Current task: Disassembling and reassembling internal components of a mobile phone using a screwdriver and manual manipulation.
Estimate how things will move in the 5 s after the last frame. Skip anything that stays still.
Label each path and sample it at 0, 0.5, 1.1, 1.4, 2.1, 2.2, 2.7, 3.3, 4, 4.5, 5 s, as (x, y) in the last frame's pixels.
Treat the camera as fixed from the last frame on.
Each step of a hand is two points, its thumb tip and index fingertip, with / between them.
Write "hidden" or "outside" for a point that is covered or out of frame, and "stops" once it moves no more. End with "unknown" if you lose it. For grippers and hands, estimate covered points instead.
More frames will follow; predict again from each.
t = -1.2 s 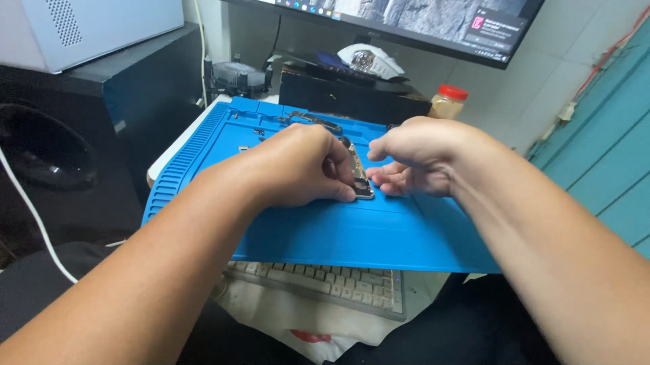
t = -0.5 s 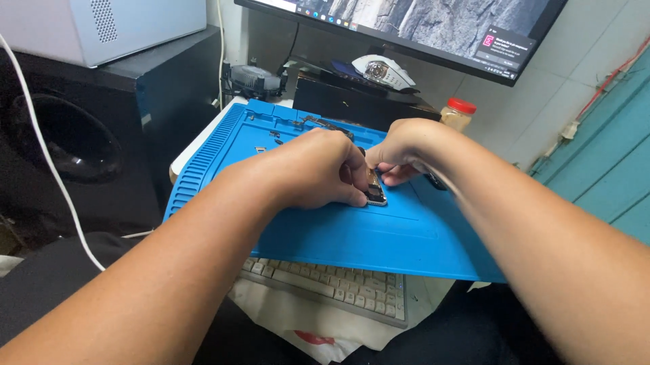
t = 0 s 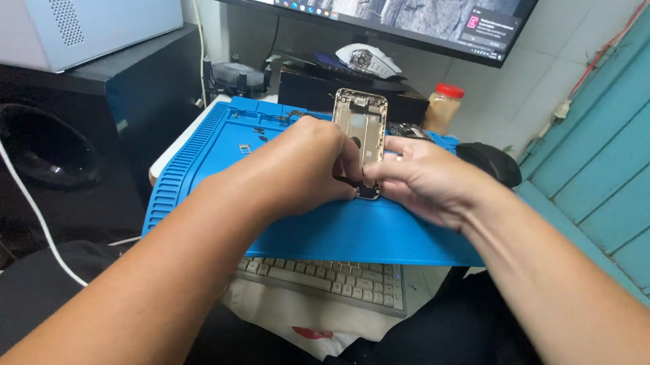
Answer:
open gold phone housing: (359, 142) (366, 142) (352, 140) (348, 152) (351, 166) (351, 166) (353, 166) (340, 168) stops
black precision screwdriver: hidden hidden hidden hidden hidden hidden hidden hidden (227, 88) (253, 108) (258, 111)
left hand: (348, 194)/(354, 184) (352, 198)/(358, 187) (352, 193)/(353, 187) (351, 192)/(351, 187) (350, 190)/(349, 191) (350, 191)/(349, 192) (350, 190)/(348, 191) (327, 137)/(351, 142) (224, 71)/(218, 62) (267, 99)/(239, 57) (275, 105)/(250, 67)
right hand: (354, 168)/(354, 145) (365, 181)/(356, 145) (367, 179)/(359, 141) (368, 180)/(358, 145) (371, 197)/(367, 195) (371, 196)/(370, 198) (372, 194)/(374, 200) (359, 193)/(373, 196) (359, 191)/(368, 197) (358, 192)/(370, 197) (356, 191)/(364, 193)

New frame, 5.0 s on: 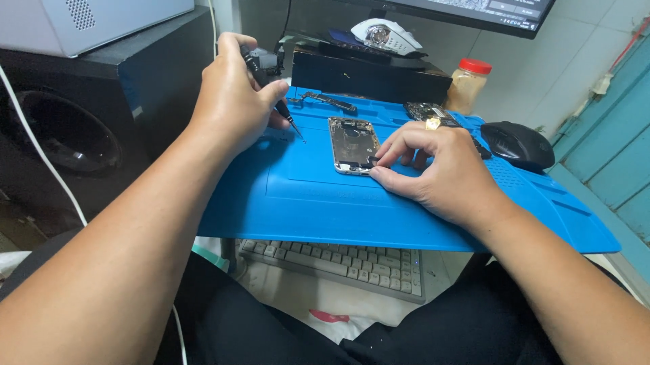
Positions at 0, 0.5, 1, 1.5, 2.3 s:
black precision screwdriver: (269, 91) (268, 79) (330, 99) (338, 106) (344, 107)
left hand: (287, 85)/(260, 45) (284, 72)/(253, 33) (348, 83)/(316, 58) (356, 92)/(326, 71) (361, 91)/(332, 66)
right hand: (372, 172)/(380, 174) (373, 162)/(375, 172) (368, 160)/(378, 159) (371, 158)/(382, 164) (369, 161)/(381, 167)

